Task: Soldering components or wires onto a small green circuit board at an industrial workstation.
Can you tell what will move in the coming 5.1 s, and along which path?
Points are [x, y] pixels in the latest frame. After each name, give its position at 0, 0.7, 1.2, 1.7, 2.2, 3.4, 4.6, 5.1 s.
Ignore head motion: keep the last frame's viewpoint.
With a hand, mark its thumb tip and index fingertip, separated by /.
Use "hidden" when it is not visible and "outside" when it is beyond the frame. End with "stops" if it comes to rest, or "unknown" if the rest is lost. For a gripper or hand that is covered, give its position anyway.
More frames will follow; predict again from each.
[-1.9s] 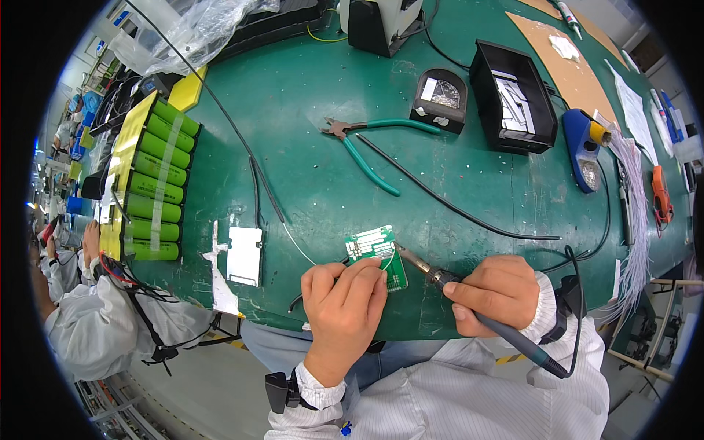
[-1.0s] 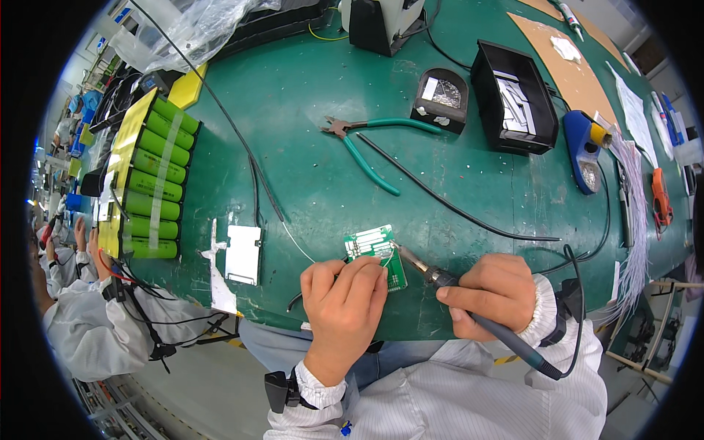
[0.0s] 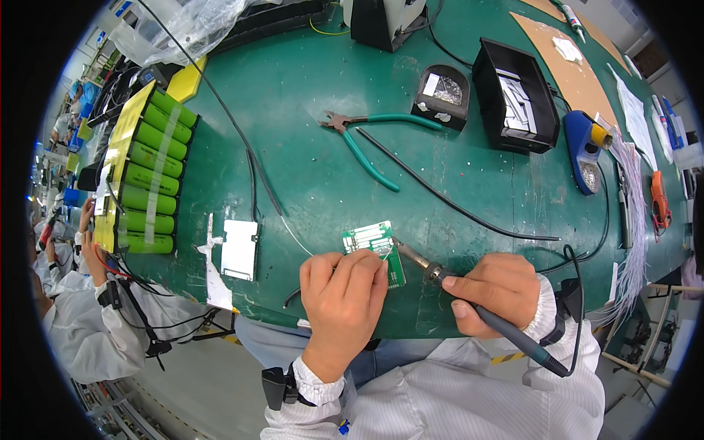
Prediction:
solder wire with black sleeve: [282, 217] [271, 242] [272, 241] [274, 239] stops

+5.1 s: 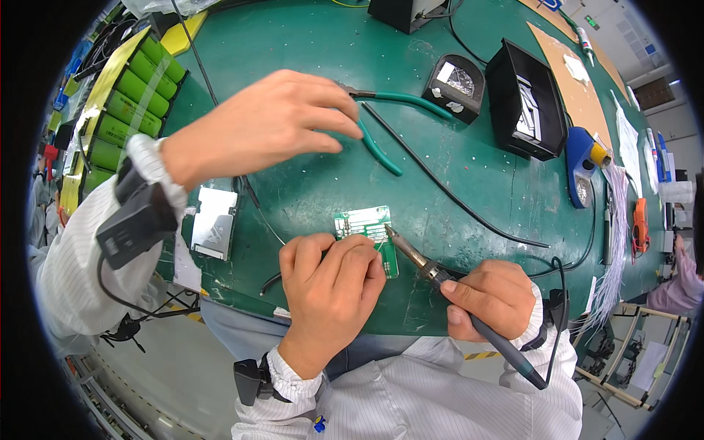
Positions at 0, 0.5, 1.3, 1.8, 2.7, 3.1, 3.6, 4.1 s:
soldering iron: [458, 297] [453, 300] [461, 296] [470, 292] [430, 237] [416, 239] [408, 244] [402, 246]
right hand: [447, 301]/[445, 283] [442, 303]/[441, 288] [448, 297]/[450, 280] [456, 292]/[457, 275] [388, 301]/[406, 278] [378, 304]/[398, 282] [370, 316]/[390, 285] [371, 308]/[385, 281]

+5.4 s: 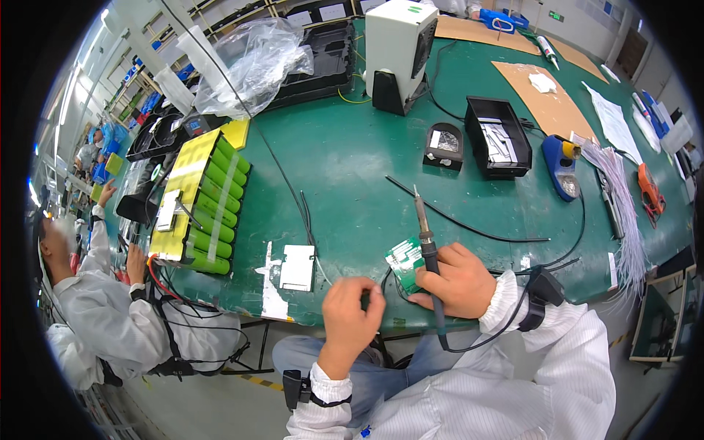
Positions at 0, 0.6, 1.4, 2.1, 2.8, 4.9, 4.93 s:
soldering iron: [430, 260] [440, 259] [443, 263] [444, 261] [448, 261] [468, 326] [467, 327]
green circuit board with black leads: [410, 264] [418, 264] [422, 266] [419, 266] [420, 267] [427, 264] [427, 264]
solder wire with black sleeve: [316, 255] [333, 255] [346, 221] [334, 222] [334, 230] [338, 238] [337, 237]
left hand: [374, 289]/[371, 287] [391, 293]/[389, 293] [393, 288]/[392, 284] [383, 283]/[383, 279] [388, 287]/[385, 282] [389, 295]/[385, 289] [389, 295]/[385, 289]
right hand: [417, 301]/[425, 282] [433, 294]/[433, 281] [436, 293]/[438, 282] [438, 295]/[438, 284] [440, 294]/[438, 284] [446, 325]/[458, 310] [445, 325]/[458, 310]

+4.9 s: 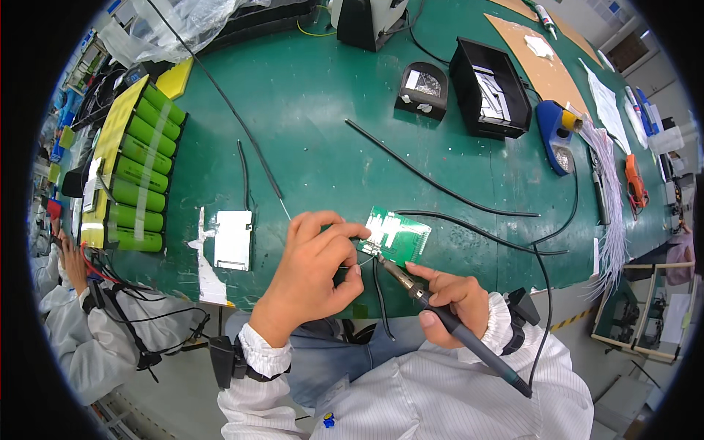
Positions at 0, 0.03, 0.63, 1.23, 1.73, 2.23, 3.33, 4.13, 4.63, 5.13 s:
soldering iron: [445, 317] [444, 317] [437, 322] [429, 327] [430, 327] [426, 328] [425, 328] [540, 234] [508, 182] [479, 258]
right hand: [418, 313]/[433, 295] [417, 314]/[433, 297] [410, 317]/[425, 304] [402, 320]/[414, 312] [403, 319]/[414, 313] [401, 320]/[412, 316] [401, 322]/[413, 317] [509, 217]/[521, 205] [491, 178]/[495, 136] [473, 261]/[480, 241]

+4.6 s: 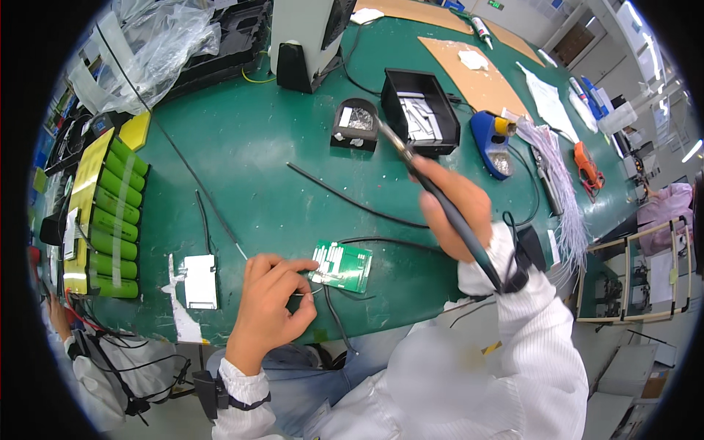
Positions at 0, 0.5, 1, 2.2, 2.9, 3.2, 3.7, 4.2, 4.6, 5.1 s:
soldering iron: [440, 198] [420, 272] [414, 270] [416, 273] [407, 281] [406, 281] [407, 281] [407, 285] stops
right hand: [424, 198]/[422, 158] [415, 276]/[420, 256] [398, 281]/[402, 265] [410, 282]/[412, 265] [396, 293]/[402, 274] [394, 294]/[402, 275] [397, 295]/[403, 275] [395, 302]/[402, 280] stops

